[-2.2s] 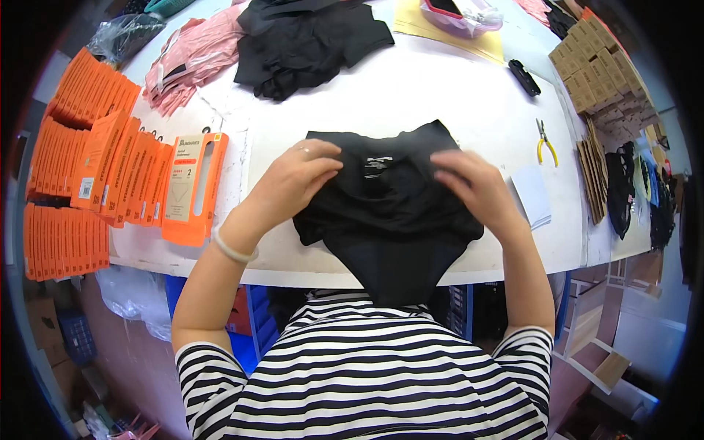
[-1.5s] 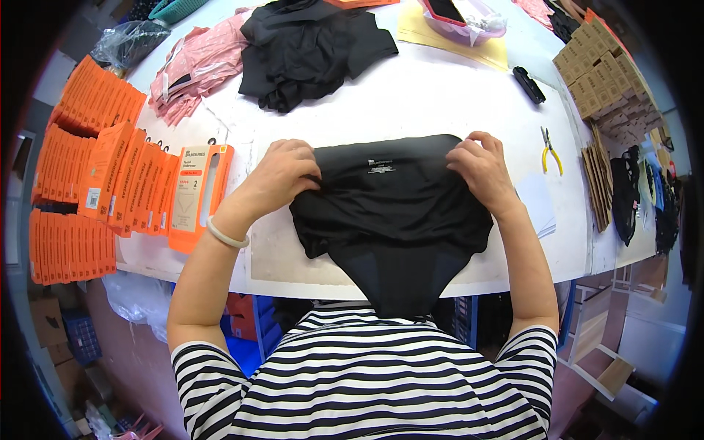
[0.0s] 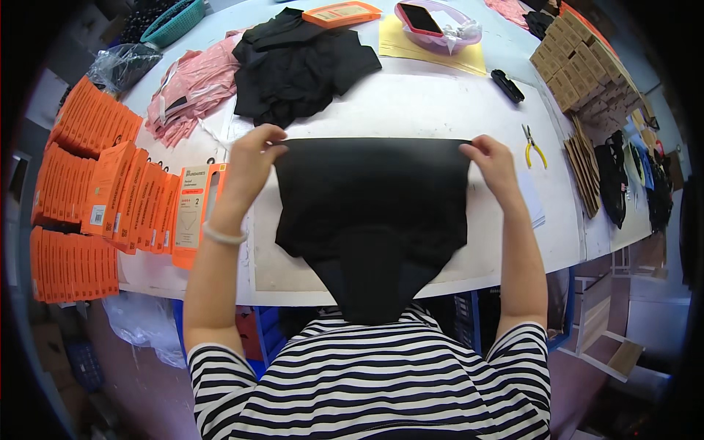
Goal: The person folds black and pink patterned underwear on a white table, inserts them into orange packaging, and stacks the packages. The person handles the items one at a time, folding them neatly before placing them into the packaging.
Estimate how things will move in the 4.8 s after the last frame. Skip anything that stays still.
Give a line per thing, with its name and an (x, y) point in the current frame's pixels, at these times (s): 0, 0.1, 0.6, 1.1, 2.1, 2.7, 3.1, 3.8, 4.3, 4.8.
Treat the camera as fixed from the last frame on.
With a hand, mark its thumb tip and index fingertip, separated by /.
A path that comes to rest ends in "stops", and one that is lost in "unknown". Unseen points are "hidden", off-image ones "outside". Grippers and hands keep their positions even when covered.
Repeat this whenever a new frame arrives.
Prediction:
black underwear: (372, 214) (371, 215) (382, 206) (379, 206) (380, 209) (377, 217) (381, 211) (374, 198) (391, 221) (380, 229)
white paper card: (532, 203) (532, 203) (524, 190) (521, 193) (376, 168) (376, 168) (381, 172) (377, 160) (385, 171) hidden
left hand: (283, 149)/(282, 136) (291, 146)/(290, 135) (297, 145)/(305, 139) (301, 149)/(318, 135) (330, 133)/(330, 133) (351, 182)/(350, 155) (367, 178)/(365, 160) (361, 165)/(362, 153) (373, 208)/(372, 172) (357, 228)/(375, 208)
right hand: (462, 146)/(469, 151) (449, 146)/(459, 148) (516, 208)/(528, 197) (526, 220)/(528, 219) (439, 144)/(435, 129) (458, 182)/(451, 176) (398, 306)/(409, 283) (400, 281)/(404, 270) (424, 313)/(421, 302) (400, 197)/(404, 188)

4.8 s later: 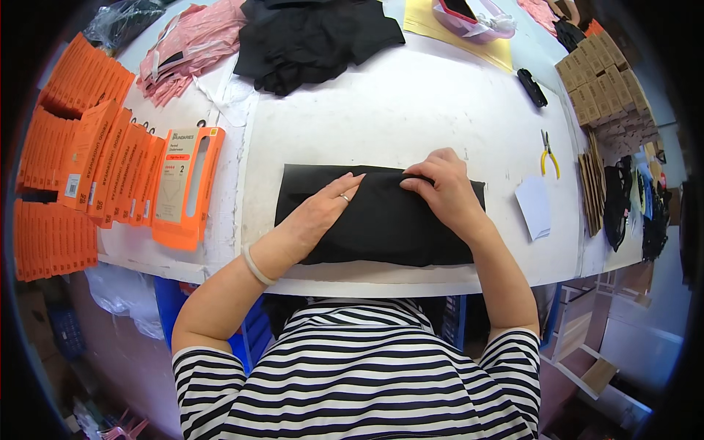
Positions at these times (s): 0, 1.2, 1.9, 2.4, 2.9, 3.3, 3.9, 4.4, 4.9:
black underwear: (380, 218) (382, 257) (397, 246) (401, 240) (374, 243) (372, 241) (379, 236) (429, 233) (421, 235)
left hand: (354, 214)/(377, 193) (341, 300)/(359, 277) (380, 260)/(394, 242) (377, 256)/(391, 233) (309, 240)/(322, 221) (303, 228)/(307, 218) (337, 236)/(325, 248) (396, 211)/(399, 230) (395, 270)/(405, 241)
right hand: (406, 185)/(411, 176) (422, 289)/(409, 276) (413, 246)/(422, 232) (480, 236)/(485, 228) (385, 245)/(400, 246) (369, 241)/(399, 246) (364, 237)/(393, 233) (388, 255)/(405, 207) (424, 239)/(419, 220)

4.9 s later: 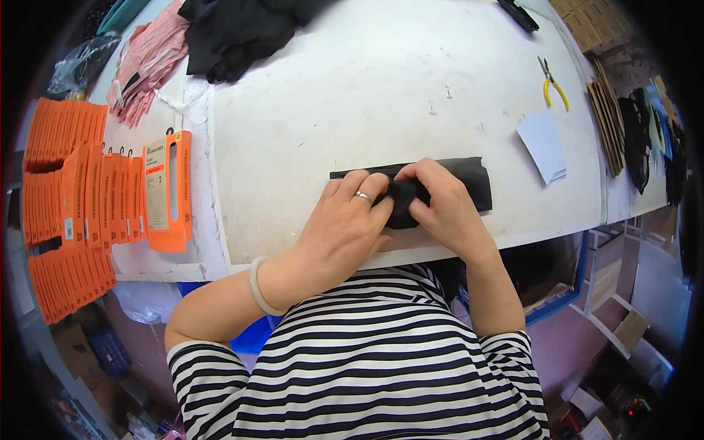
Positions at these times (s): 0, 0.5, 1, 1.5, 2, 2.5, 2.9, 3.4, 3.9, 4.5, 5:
black underwear: (409, 194) (432, 190) (426, 205) (430, 186) (429, 172) (442, 181) (441, 182) (442, 238) (436, 292) (406, 194) (399, 181)
orange underwear package: (167, 190) (167, 190) (167, 190) (167, 190) (167, 190) (167, 190) (167, 190) (167, 190) (167, 190) (167, 190) (199, 154)
left hand: (385, 237)/(390, 203) (382, 230)/(400, 207) (429, 177)/(419, 165) (387, 189)/(401, 181) (391, 171)/(418, 147) (426, 178)/(458, 156) (420, 179)/(457, 156) (426, 232)/(462, 217) (421, 286)/(447, 277) outside (203, 191)/(203, 173)
right hand: (415, 197)/(406, 177) (402, 258)/(402, 224) (415, 258)/(405, 233) (437, 213)/(443, 190) (444, 171)/(470, 154) (444, 221)/(463, 202) (443, 216)/(463, 187) (463, 259)/(449, 264) (444, 281)/(437, 254) (412, 197)/(412, 165) (413, 179)/(412, 159)

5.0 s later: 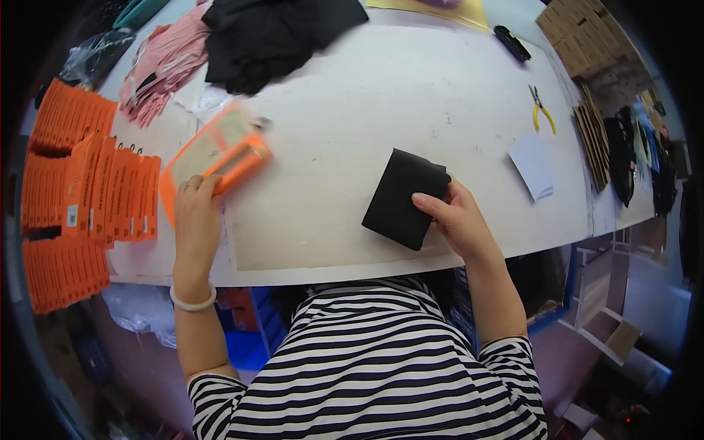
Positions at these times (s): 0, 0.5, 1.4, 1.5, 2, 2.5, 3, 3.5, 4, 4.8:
black underwear: (404, 198) (425, 197) (343, 173) (346, 173) (391, 176) hidden hidden hidden hidden hidden
orange underwear package: (215, 159) (264, 202) (334, 209) (336, 208) (371, 206) (374, 239) (376, 240) (202, 191) (192, 187) (192, 187)
left hand: (215, 196)/(216, 178) (274, 242)/(269, 173) (329, 250)/(340, 179) (332, 248)/(344, 178) (375, 249)/(385, 174) (359, 249)/(380, 204) (343, 254)/(353, 219) (212, 210)/(205, 186) (177, 73)/(175, 72) (146, 67)/(149, 67)
right hand: (417, 196)/(415, 178) (436, 195)/(435, 176) (374, 212)/(363, 187) (373, 211)/(362, 186) (379, 202)/(358, 183) (356, 229)/(336, 212) (385, 247)/(364, 229) (453, 164)/(443, 152) (406, 147)/(404, 141) (403, 152)/(403, 151)

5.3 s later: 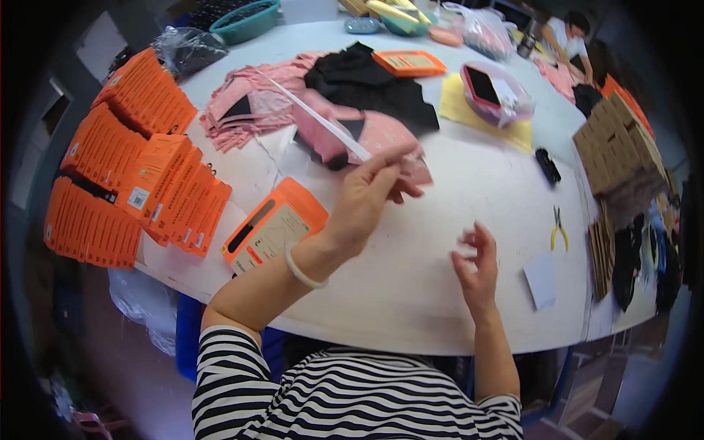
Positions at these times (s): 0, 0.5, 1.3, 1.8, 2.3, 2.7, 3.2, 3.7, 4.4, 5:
pink floral underwear: (361, 137) (459, 216) (399, 286) (390, 284) (410, 285) (388, 283) (401, 293) (452, 320) (446, 293) (438, 290)
left hand: (395, 170)/(410, 147) (426, 222)/(424, 175) (365, 244)/(373, 229) (349, 228)/(345, 221) (343, 222)/(344, 214) (330, 219)/(329, 218) (337, 292)/(328, 280) (374, 387)/(362, 369) (391, 279)/(383, 278) (382, 280)/(376, 270)
right hand: (452, 254)/(476, 226) (490, 209)/(484, 198) (436, 262)/(437, 248) (439, 265)/(444, 258) (494, 259)/(501, 255) (456, 262)/(462, 261) (503, 253)/(511, 262) (578, 258)/(575, 266) (497, 211)/(502, 216) (491, 247)/(499, 250)

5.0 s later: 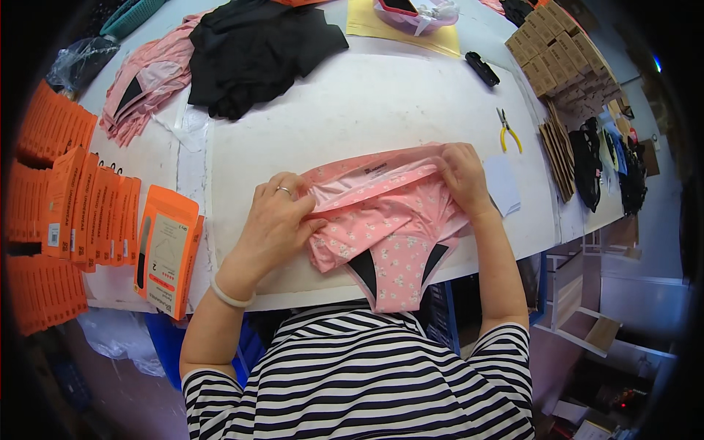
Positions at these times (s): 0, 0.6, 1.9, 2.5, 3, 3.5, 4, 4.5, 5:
pink floral underwear: (385, 218) (407, 227) (364, 229) (320, 237) (308, 223) (309, 232) (310, 237) (323, 266) (321, 232)
left hand: (319, 223)/(308, 213) (356, 262)/(355, 272) (287, 269)/(286, 267) (213, 194)/(210, 165) (241, 194)/(240, 180) (232, 209)/(233, 188) (225, 205)/(226, 196) (153, 287)/(143, 273) (220, 194)/(218, 191)
right hand: (435, 159)/(446, 160) (426, 121)/(431, 135) (415, 135)/(430, 147) (446, 191)/(450, 180) (412, 166)/(412, 159) (405, 195)/(403, 180) (419, 185)/(419, 175) (535, 230)/(539, 219) (414, 169)/(414, 165)

